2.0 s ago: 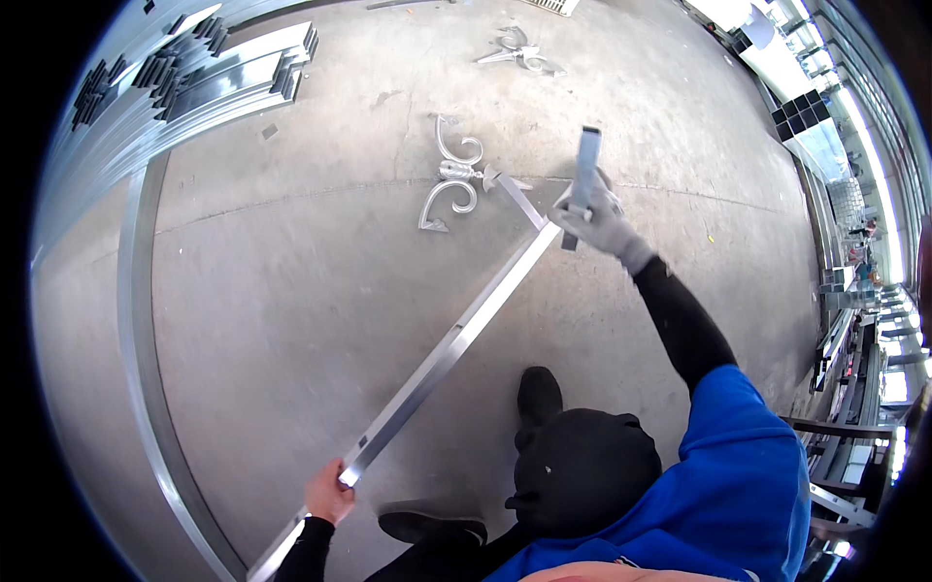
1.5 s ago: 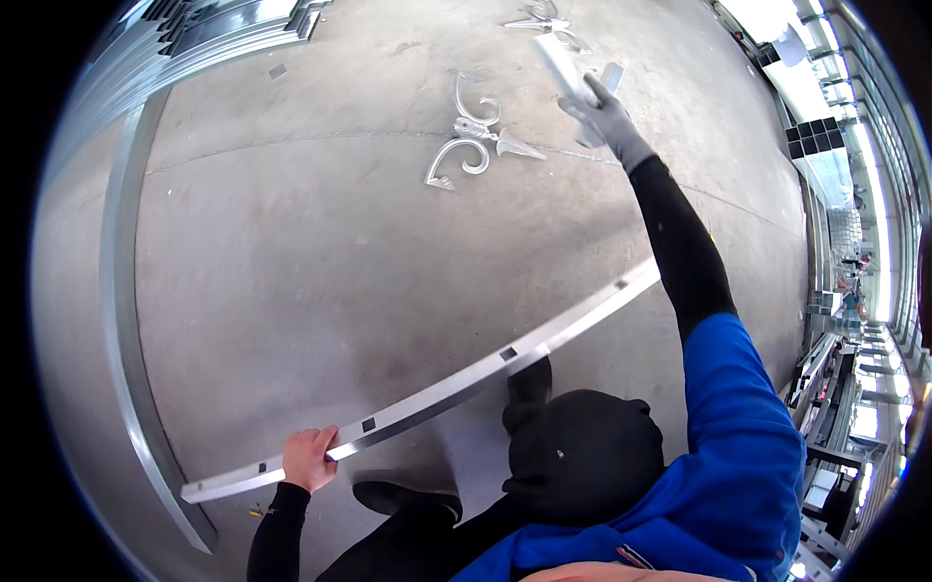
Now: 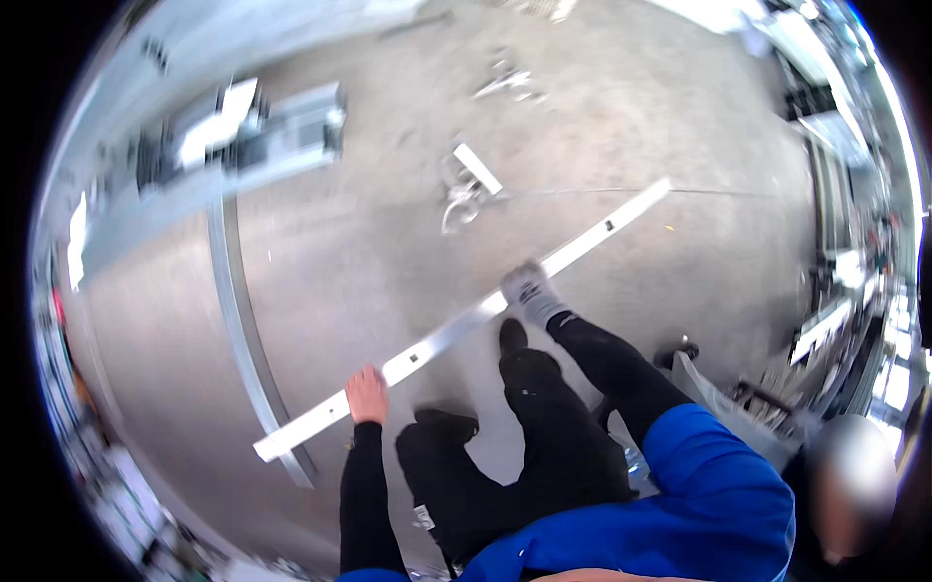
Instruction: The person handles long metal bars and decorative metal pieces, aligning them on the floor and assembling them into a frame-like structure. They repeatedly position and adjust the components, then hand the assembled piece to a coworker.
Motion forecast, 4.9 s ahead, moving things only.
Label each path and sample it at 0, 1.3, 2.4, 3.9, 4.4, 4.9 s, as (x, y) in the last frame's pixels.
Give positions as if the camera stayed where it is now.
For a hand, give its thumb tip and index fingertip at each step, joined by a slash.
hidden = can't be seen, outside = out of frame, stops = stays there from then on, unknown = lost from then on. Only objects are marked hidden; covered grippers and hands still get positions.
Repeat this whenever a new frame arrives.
long square metal tube with holes: (459, 329) (896, 296) (822, 460) (838, 444) (853, 460) (857, 455)
pair of square metal tubes with holes: hidden (790, 462) (790, 462) (806, 441) (820, 380) (813, 418)
left hand: (377, 380)/(371, 375) (696, 390)/(723, 373) (774, 474)/(781, 470) (789, 481)/(796, 473) (800, 470)/(801, 464) (817, 475)/(835, 449)
right hand: (510, 292)/(511, 292) (597, 533)/(595, 522) (594, 540)/(584, 537) (814, 534)/(819, 526) (836, 511)/(842, 498) (849, 488)/(855, 477)

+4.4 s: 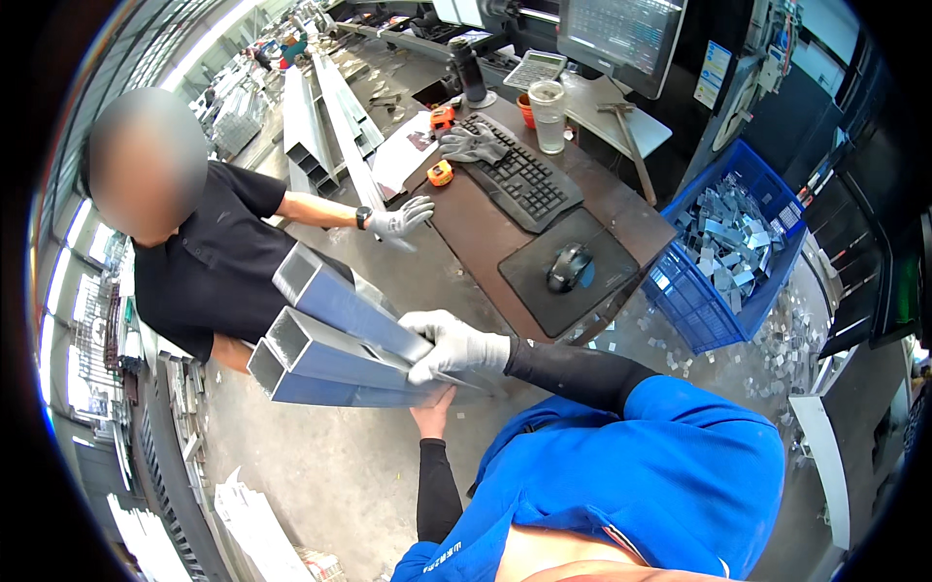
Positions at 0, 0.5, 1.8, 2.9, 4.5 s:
long square metal tube with holes: (349, 390) (340, 355) (267, 458) (248, 354) (236, 375)
pair of square metal tubes with holes: (371, 342) (409, 276) (277, 420) (258, 392) (260, 410)
left hand: (452, 389)/(446, 383) (429, 392)/(384, 379) (357, 431)/(341, 421) (202, 357)/(178, 338) (173, 360)/(160, 394)
right hand: (411, 382)/(392, 341) (366, 405)/(350, 365) (305, 464)/(283, 429) (312, 244)/(309, 236) (261, 209)/(249, 221)

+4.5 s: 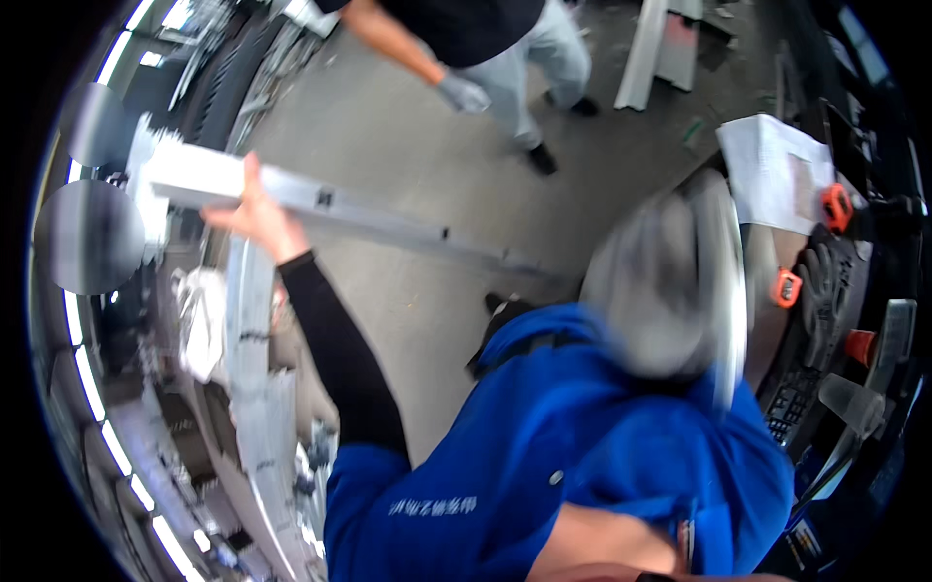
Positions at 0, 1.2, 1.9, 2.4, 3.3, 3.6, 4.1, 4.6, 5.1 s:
long square metal tube with holes: (364, 218) (414, 209) (399, 220) (407, 210) (413, 205) (413, 205) (413, 205) (413, 205) (421, 205)
pair of square metal tubes with holes: (364, 208) (413, 217) (399, 228) (407, 218) (412, 212) (412, 212) (412, 212) (411, 212) (419, 213)
white marker pen: (724, 291) (506, 204) (458, 226) (477, 221) (481, 215) (483, 216) (480, 214) (463, 220) (487, 213)
left hand: (263, 149)/(218, 181) (263, 185)/(230, 211) (265, 206)/(236, 233) (268, 191)/(233, 220) (271, 182)/(234, 208) (272, 182)/(234, 208) unknown
right hand: (725, 241)/(687, 248) (488, 195)/(477, 190) (442, 221)/(435, 220) (460, 213)/(453, 214) (467, 209)/(459, 206) (467, 208)/(459, 206) (466, 207)/(459, 205) (456, 212)/(448, 205) (470, 209)/(466, 205)

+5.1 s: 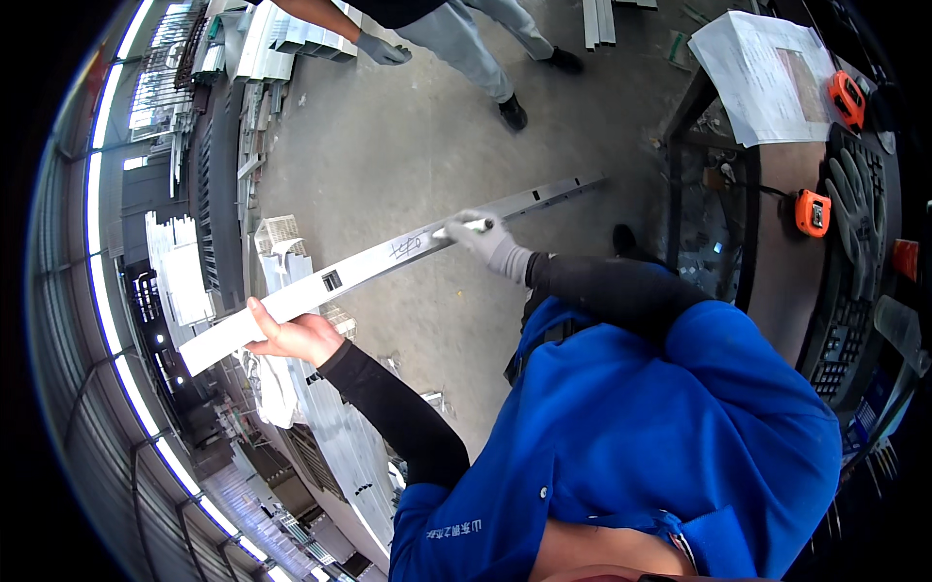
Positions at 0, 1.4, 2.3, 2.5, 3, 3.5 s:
long square metal tube with holes: (393, 253) (411, 261) (414, 249) (414, 248) (376, 247) (365, 239)
pair of square metal tubes with holes: (395, 260) (414, 267) (416, 256) (416, 253) (378, 254) (369, 249)
white marker pen: (463, 228) (497, 230) (510, 216) (509, 216) (468, 100) outside
left hand: (254, 301)/(241, 323) (259, 322)/(253, 333) (253, 311)/(248, 320) (251, 309)/(246, 316) (255, 284)/(242, 307) (253, 255)/(236, 290)
right hand: (445, 232)/(441, 228) (486, 224)/(485, 224) (501, 212)/(503, 212) (502, 210)/(505, 211) (463, 124)/(445, 90) outside

